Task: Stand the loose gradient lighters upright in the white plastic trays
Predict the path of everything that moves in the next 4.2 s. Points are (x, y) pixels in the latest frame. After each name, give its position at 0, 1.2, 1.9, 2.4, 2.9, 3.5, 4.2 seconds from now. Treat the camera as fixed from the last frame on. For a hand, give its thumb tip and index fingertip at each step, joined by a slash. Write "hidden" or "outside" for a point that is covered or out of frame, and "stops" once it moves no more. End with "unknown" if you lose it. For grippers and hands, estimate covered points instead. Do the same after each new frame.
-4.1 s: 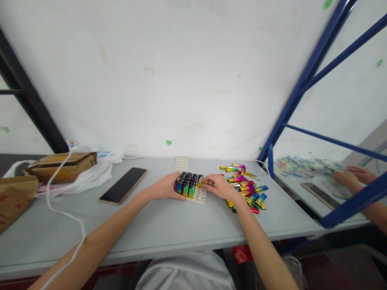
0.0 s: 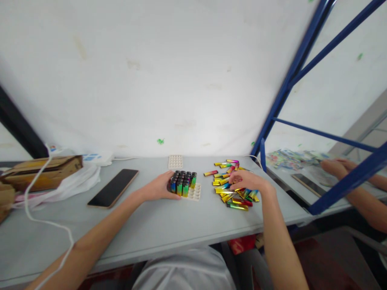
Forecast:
gold gradient lighter: (235, 180) (203, 172) (204, 172) (204, 174) (199, 178) (191, 185) (193, 183)
right hand: (231, 188)/(230, 185) (199, 164)/(198, 166) (196, 168)/(202, 176) (197, 172)/(204, 181) (195, 169)/(195, 173) (191, 184)/(190, 177) (218, 175)/(213, 173)

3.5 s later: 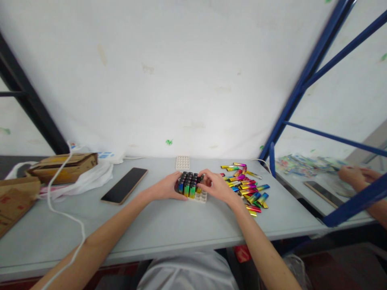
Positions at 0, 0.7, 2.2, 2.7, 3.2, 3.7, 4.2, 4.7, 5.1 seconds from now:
red and gold lighter: hidden (218, 175) (217, 170) (219, 175) (209, 176) (200, 186) stops
right hand: (198, 185)/(197, 179) (225, 178)/(220, 176) (212, 165)/(209, 167) (209, 165)/(206, 175) (206, 172)/(206, 172) (198, 186)/(205, 186) (236, 169)/(236, 172) (238, 168)/(239, 169) (233, 175)/(235, 179)

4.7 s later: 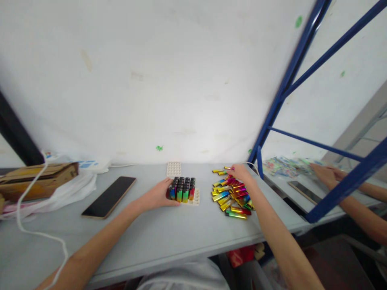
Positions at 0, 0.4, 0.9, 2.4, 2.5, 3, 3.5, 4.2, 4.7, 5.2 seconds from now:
red and gold lighter: hidden hidden hidden (238, 176) (238, 175) (227, 167) (210, 176) (205, 184) (199, 185) (190, 195)
right hand: (229, 172)/(230, 173) (224, 179)/(226, 183) (221, 178)/(224, 180) (233, 178)/(234, 179) (232, 176)/(234, 179) (225, 164)/(226, 169) (208, 166)/(206, 170) (201, 173)/(206, 186) (195, 179)/(197, 180) (188, 194)/(194, 190)

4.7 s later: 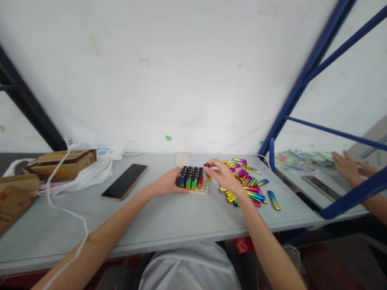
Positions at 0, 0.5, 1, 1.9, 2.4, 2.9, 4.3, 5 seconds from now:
red and gold lighter: (208, 172) (199, 182) stops
magenta and gold lighter: hidden hidden hidden (239, 171) (227, 160) (220, 166) (203, 176) (204, 175)
right hand: (204, 167)/(206, 169) (196, 182)/(202, 178) (199, 185)/(204, 178) (237, 174)/(236, 172) (226, 156)/(223, 160) (215, 157)/(217, 167) (202, 181)/(205, 182) (230, 171)/(229, 172)

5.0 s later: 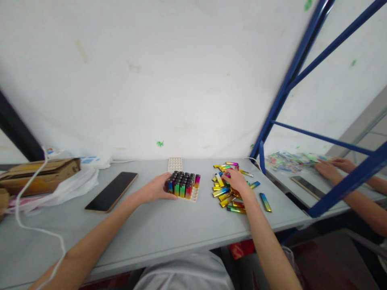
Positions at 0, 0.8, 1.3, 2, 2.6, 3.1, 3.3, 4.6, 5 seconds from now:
magenta and gold lighter: hidden (223, 174) (224, 164) (212, 174) (200, 183) (196, 185) stops
pink and gold lighter: hidden (232, 163) (232, 163) (232, 163) (232, 163) (232, 163) (232, 163) (222, 163) (219, 169)
right hand: (223, 175)/(223, 176) (224, 177)/(224, 174) (221, 159)/(220, 160) (203, 169)/(209, 180) (196, 176)/(197, 177) (194, 184)/(196, 182) (194, 185)/(196, 184) (221, 164)/(219, 165) (218, 163)/(219, 168)

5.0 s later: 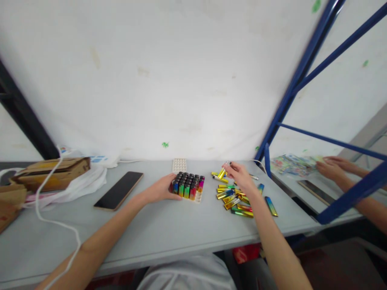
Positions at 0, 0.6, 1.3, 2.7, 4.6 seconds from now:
pink and gold lighter: (224, 171) (214, 175) (210, 177) (200, 189) (200, 191)
right hand: (223, 165)/(223, 170) (212, 163)/(215, 180) (208, 168)/(203, 173) (196, 184)/(201, 183) unknown

